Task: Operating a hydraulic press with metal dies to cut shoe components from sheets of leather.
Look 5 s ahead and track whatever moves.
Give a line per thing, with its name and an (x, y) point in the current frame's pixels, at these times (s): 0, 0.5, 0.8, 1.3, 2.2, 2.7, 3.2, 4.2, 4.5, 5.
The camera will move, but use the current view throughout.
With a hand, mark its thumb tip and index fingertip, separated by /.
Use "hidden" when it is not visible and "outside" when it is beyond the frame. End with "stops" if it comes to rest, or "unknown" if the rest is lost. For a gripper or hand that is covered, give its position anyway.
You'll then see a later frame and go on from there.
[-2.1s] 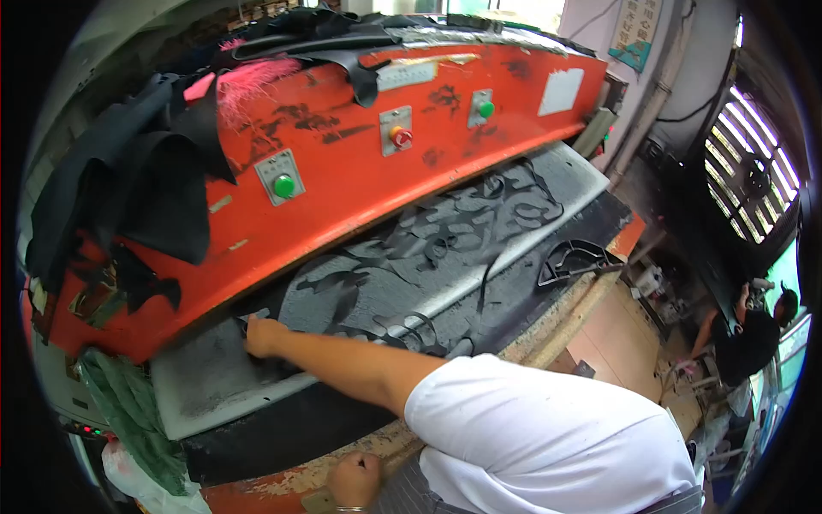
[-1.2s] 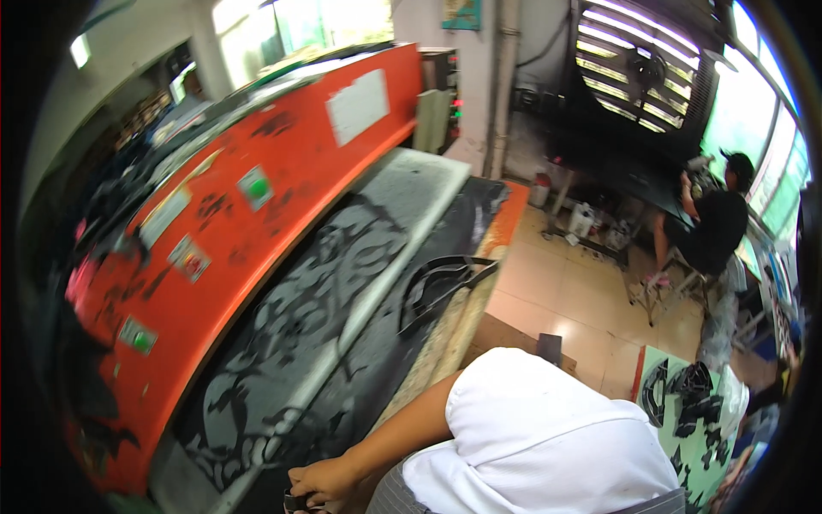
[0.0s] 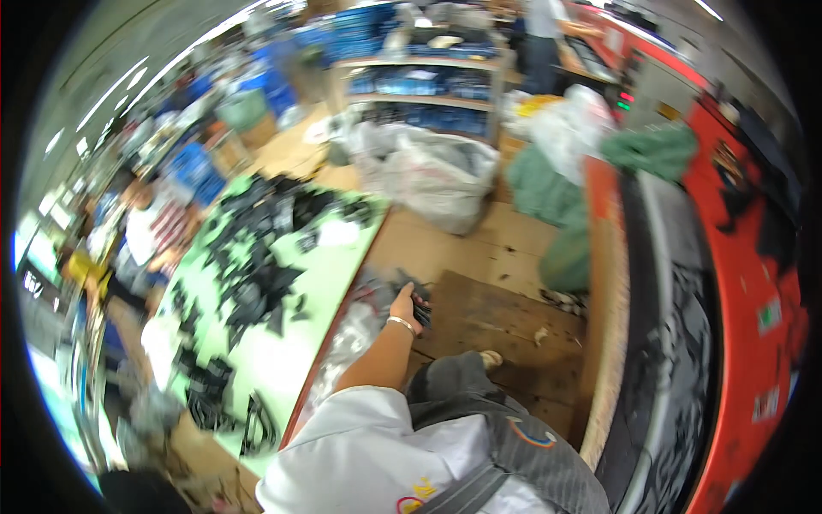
large curved metal cutting die: (618, 490) (618, 490) (618, 490) (618, 490) (618, 490) (618, 490) (618, 490) (595, 497) (593, 504) (619, 508)
black leather sheet: (683, 373) (683, 373) (655, 384) (684, 376) (670, 390) (668, 401) (676, 399) (671, 389) (670, 372) (675, 340)
left hand: (403, 285)/(407, 294) (220, 297)/(235, 298) (353, 215)/(360, 212) (658, 252)/(655, 250) (672, 236)/(674, 235) (643, 238)/(647, 236) (676, 339)/(683, 331) (635, 323)/(646, 313) (600, 316)/(617, 312) (637, 242)/(638, 241)
right hand: (691, 384)/(702, 381) (692, 361)/(696, 357) (658, 508)/(657, 509) outside outside outside (648, 482)/(662, 487) (560, 511)/outside outside outside

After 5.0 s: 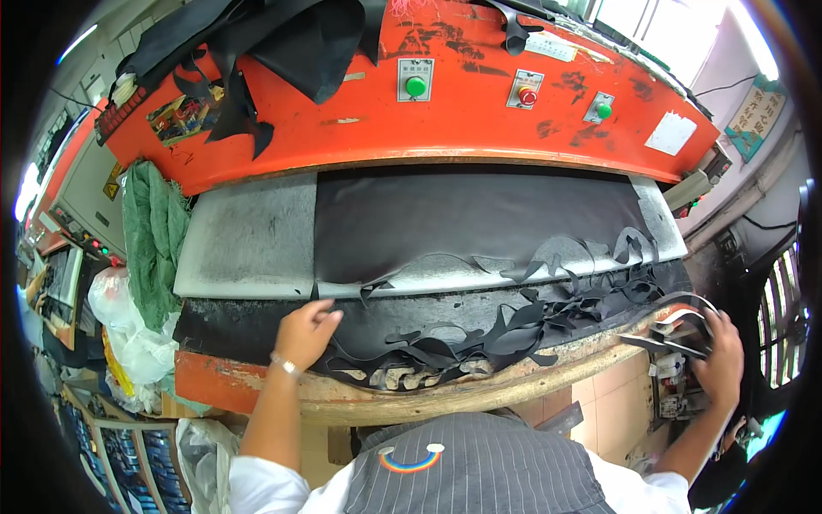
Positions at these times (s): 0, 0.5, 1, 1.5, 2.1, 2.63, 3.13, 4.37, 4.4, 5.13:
large curved metal cutting die: (676, 328) (530, 343) (544, 321) (578, 351) (506, 282) (372, 240) (369, 232) hidden hidden hidden
black leather sheet: (478, 251) (480, 253) (489, 249) (472, 269) stops
sliding press table with grey cutting board: (437, 293) (437, 293) (437, 293) (437, 293) (437, 293) (437, 293) (437, 293) (437, 293) (437, 293) (433, 275)
left hand: (336, 320)/(328, 308) (356, 306)/(360, 314) (336, 315)/(336, 314) (358, 246)/(351, 221) (334, 270)/(335, 256) (336, 276)/(339, 263) (314, 241)/(295, 206) (369, 232)/(373, 229) (406, 226)/(408, 225) (391, 393)/(384, 394)
right hand: (702, 358)/(708, 311) (562, 318)/(531, 299) (494, 378)/(502, 328) (582, 377)/(594, 334) (527, 368)/(534, 307) (412, 280)/(396, 248) (422, 260)/(429, 228) (655, 187)/(654, 178) (676, 187)/(674, 179) (478, 399)/(469, 381)

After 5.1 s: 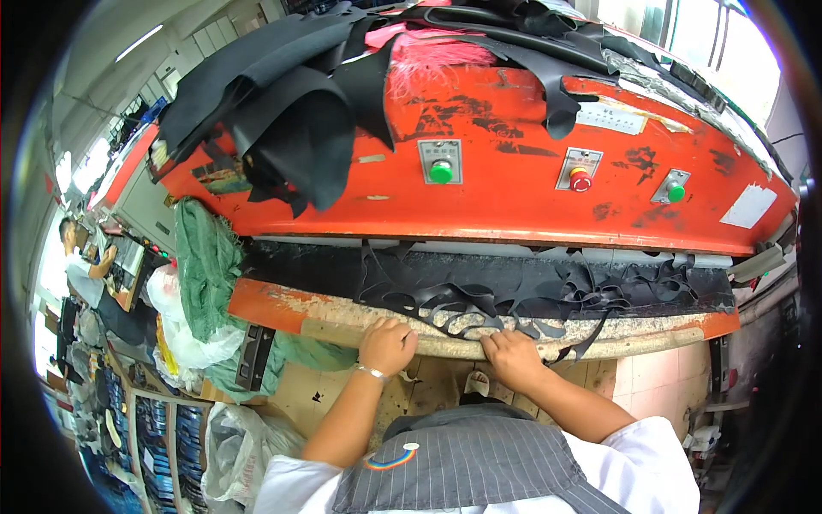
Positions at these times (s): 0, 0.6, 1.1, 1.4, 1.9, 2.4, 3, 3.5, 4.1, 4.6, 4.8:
large curved metal cutting die: hidden (421, 205) (412, 200) (458, 177) (449, 202) (457, 202) (453, 203) hidden hidden (458, 189) (460, 196)
sliding press table with grey cutting board: (488, 270) (470, 269) (469, 266) (469, 266) (469, 266) (469, 266) (469, 266) (469, 266) (494, 260) (497, 266) (504, 272)
left hand: (415, 335)/(410, 337) (414, 301)/(404, 306) (400, 256)/(395, 234) (394, 237)/(393, 226) (396, 216)/(394, 207) (396, 211)/(395, 206) (394, 216)/(390, 208) (447, 153)/(433, 164) (423, 337)/(414, 337) (422, 237)/(416, 239) (428, 182)/(428, 174)
right hand: (489, 362)/(484, 342) (478, 293)/(472, 286) (383, 194)/(387, 191) (488, 155)/(493, 152) (482, 193)/(489, 188) (499, 230)/(504, 200) (497, 234)/(504, 199) (670, 140)/(696, 143) (490, 363)/(495, 342) (491, 352)/(492, 331) (470, 306)/(468, 291)

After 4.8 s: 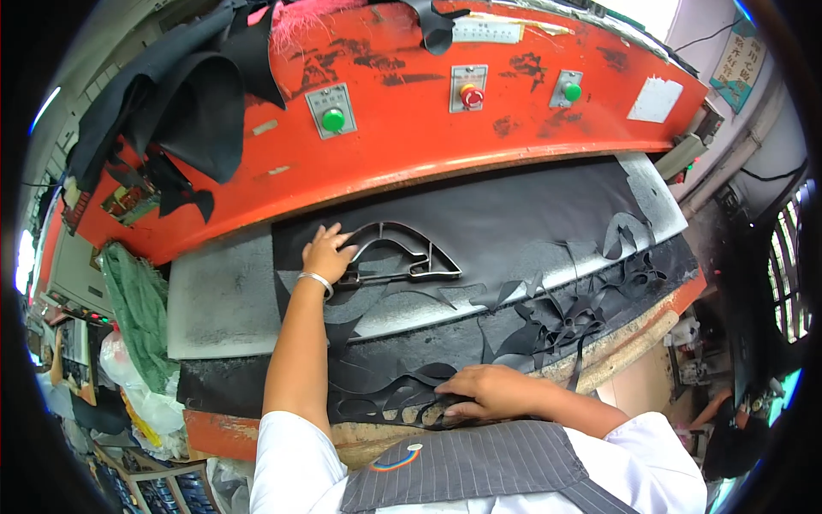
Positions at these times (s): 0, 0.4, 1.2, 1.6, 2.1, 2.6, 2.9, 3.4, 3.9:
large curved metal cutting die: (392, 254) (377, 288) (503, 238) (495, 241) (494, 240) (523, 261) stops
sliding press table with grey cutting board: (443, 315) (443, 315) (443, 315) (443, 315) (443, 315) (443, 315) (443, 315) (472, 290) (466, 293)
left hand: (348, 246)/(345, 233) (321, 324)/(318, 298) (457, 278)/(440, 267) (467, 283)/(456, 274) (470, 286)/(458, 275) (433, 270)/(421, 261) (366, 228)/(360, 249) (534, 400)/(510, 393) (533, 388)/(508, 389)
right hand: (452, 416)/(441, 390) (413, 411)/(409, 346) (525, 272)/(504, 244) (521, 275)/(497, 243) (521, 266)/(520, 221) (568, 214)/(584, 175) (663, 128)/(684, 120) (577, 378)/(578, 355) (588, 348)/(583, 335)

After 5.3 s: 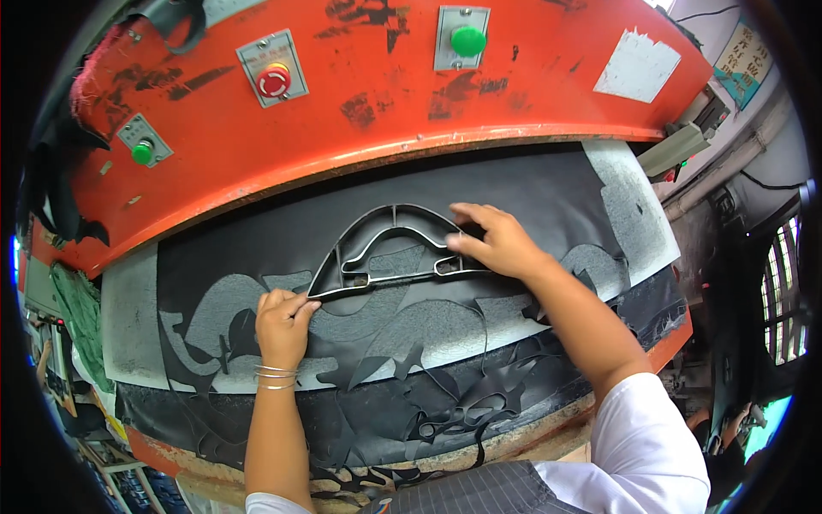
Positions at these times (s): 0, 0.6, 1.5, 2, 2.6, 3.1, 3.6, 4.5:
large curved metal cutting die: (396, 252) (402, 235) hidden hidden hidden (404, 275) (431, 429) outside
sliding press table with grey cutting board: (398, 366) (398, 366) (398, 366) (398, 366) (435, 366) (438, 355) stops
left hand: (316, 305)/(310, 296) (315, 303)/(310, 289) (162, 319)/(172, 315) (373, 485)/(365, 484) (405, 484)/(392, 481) (404, 478)/(392, 468) (364, 439)/(342, 407) outside/(334, 511)
right hand: (456, 250)/(458, 215) (473, 280)/(469, 222) (551, 236)/(584, 203) (468, 477)/(478, 446) (472, 472)/(471, 458) (404, 280)/(430, 214) (447, 398)/(453, 349) outside/(388, 492)

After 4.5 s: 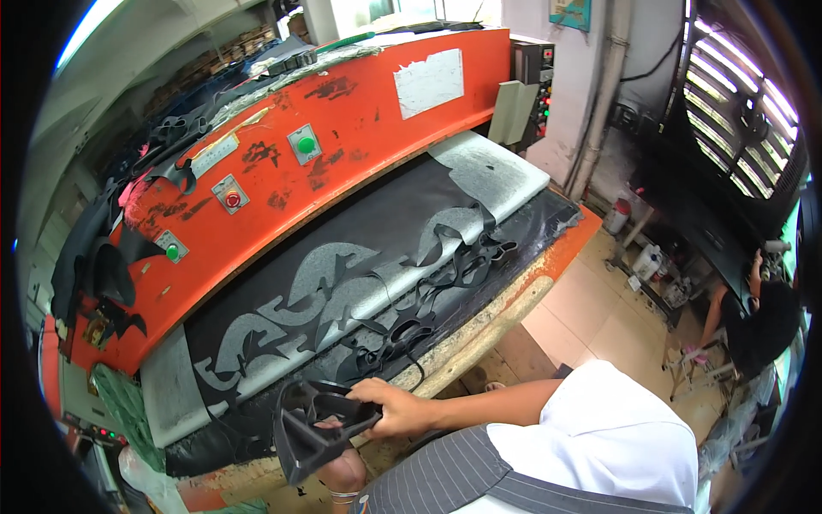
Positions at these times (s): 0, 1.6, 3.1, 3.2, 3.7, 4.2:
large curved metal cutting die: (321, 424) hidden (400, 228) (403, 221) (409, 228) (409, 225)
left hand: (308, 437)/(315, 424) outside (407, 265)/(394, 262) (406, 263)/(393, 260) (415, 264)/(403, 263) (379, 270)/(367, 267)
right hand: (369, 430)/(349, 399) (436, 288)/(439, 278) (442, 239)/(428, 226) (442, 235)/(429, 207) (450, 237)/(449, 218) (445, 231)/(436, 204)

